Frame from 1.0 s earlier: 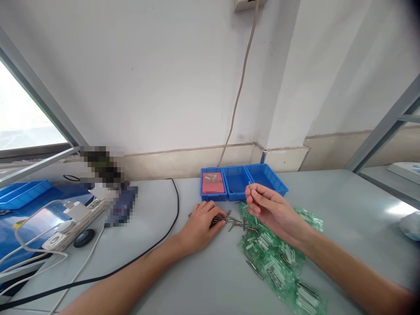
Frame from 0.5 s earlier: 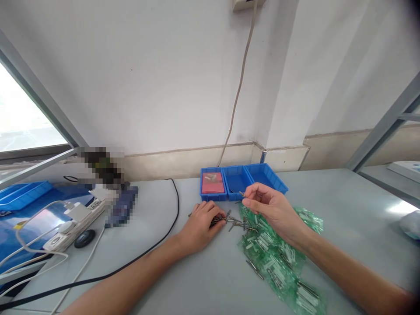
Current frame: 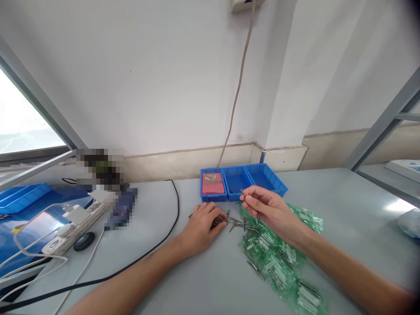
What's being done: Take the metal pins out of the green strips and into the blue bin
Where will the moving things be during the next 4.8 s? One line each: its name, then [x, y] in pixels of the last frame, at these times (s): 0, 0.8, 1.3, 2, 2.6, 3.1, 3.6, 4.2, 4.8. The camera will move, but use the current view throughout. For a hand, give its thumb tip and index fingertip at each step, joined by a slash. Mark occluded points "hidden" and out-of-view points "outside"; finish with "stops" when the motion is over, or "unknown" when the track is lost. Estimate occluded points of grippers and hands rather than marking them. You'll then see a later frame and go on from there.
right hand: [245, 195]/[242, 197] [245, 194]/[249, 197] [247, 195]/[246, 200] [247, 192]/[248, 198] [251, 189]/[251, 200] [248, 190]/[249, 195] [244, 195]/[250, 200] [247, 193]/[245, 199] [246, 195]/[246, 197]

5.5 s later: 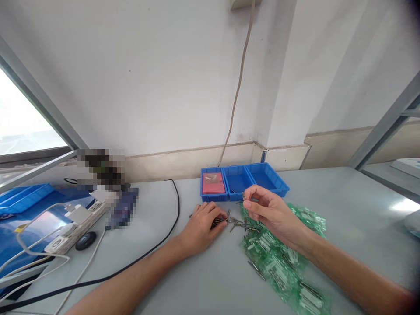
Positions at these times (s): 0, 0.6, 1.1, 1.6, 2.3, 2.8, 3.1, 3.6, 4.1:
small metal pin: [241, 202] [246, 189] [243, 193] [242, 201] [246, 193] [248, 188] [247, 188] [242, 197] [244, 197]
right hand: [244, 200]/[249, 203] [248, 191]/[246, 200] [245, 197]/[249, 200] [245, 199]/[250, 201] [247, 195]/[248, 200] [250, 189]/[249, 201] [249, 191]/[247, 196] [242, 201]/[248, 202] [245, 198]/[247, 204]

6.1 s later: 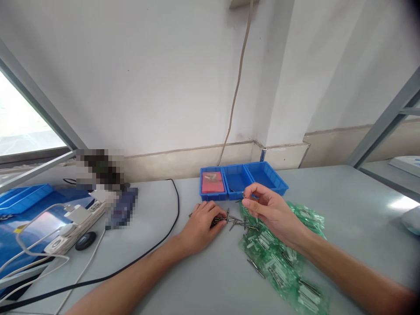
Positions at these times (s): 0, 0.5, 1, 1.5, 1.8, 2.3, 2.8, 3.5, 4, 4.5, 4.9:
small metal pin: [240, 201] [246, 189] [243, 190] [241, 195] [242, 192] [243, 189] [244, 185] [238, 180] [238, 180] [238, 180] hidden
small metal pin: [232, 227] [232, 227] [232, 227] [232, 227] [232, 227] [232, 227] [232, 227] [232, 227] [232, 220] [234, 213] [241, 195]
right hand: [242, 198]/[248, 200] [247, 191]/[245, 195] [246, 194]/[245, 196] [243, 198]/[247, 199] [246, 193]/[242, 199] [247, 194]/[245, 197] [249, 186]/[247, 189] [235, 224]/[238, 227] [238, 216]/[239, 222] [240, 206]/[242, 210] [247, 194]/[243, 196]

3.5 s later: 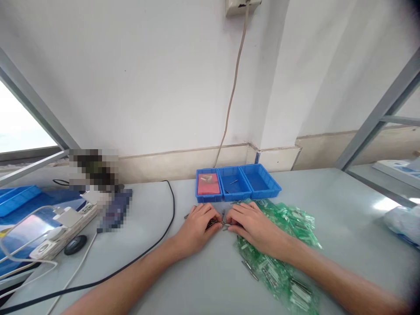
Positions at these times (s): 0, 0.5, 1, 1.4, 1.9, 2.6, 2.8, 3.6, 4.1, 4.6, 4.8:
small metal pin: [225, 228] [227, 221] [229, 214] [236, 197] [235, 197] [243, 200] [241, 189] [233, 198] [241, 188] [240, 188] [237, 191]
right hand: [229, 225]/[232, 228] [233, 218]/[234, 224] [235, 207]/[237, 212] [241, 196]/[237, 197] [236, 199]/[236, 197] [244, 187]/[240, 199] [243, 189]/[240, 193] [239, 198]/[237, 202] [244, 189]/[242, 200] stops

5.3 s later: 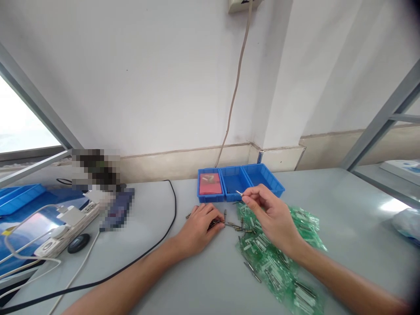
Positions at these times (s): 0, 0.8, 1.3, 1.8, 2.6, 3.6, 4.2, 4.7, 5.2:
small metal pin: [240, 193] [240, 193] [241, 192] [241, 193] [245, 188] stops

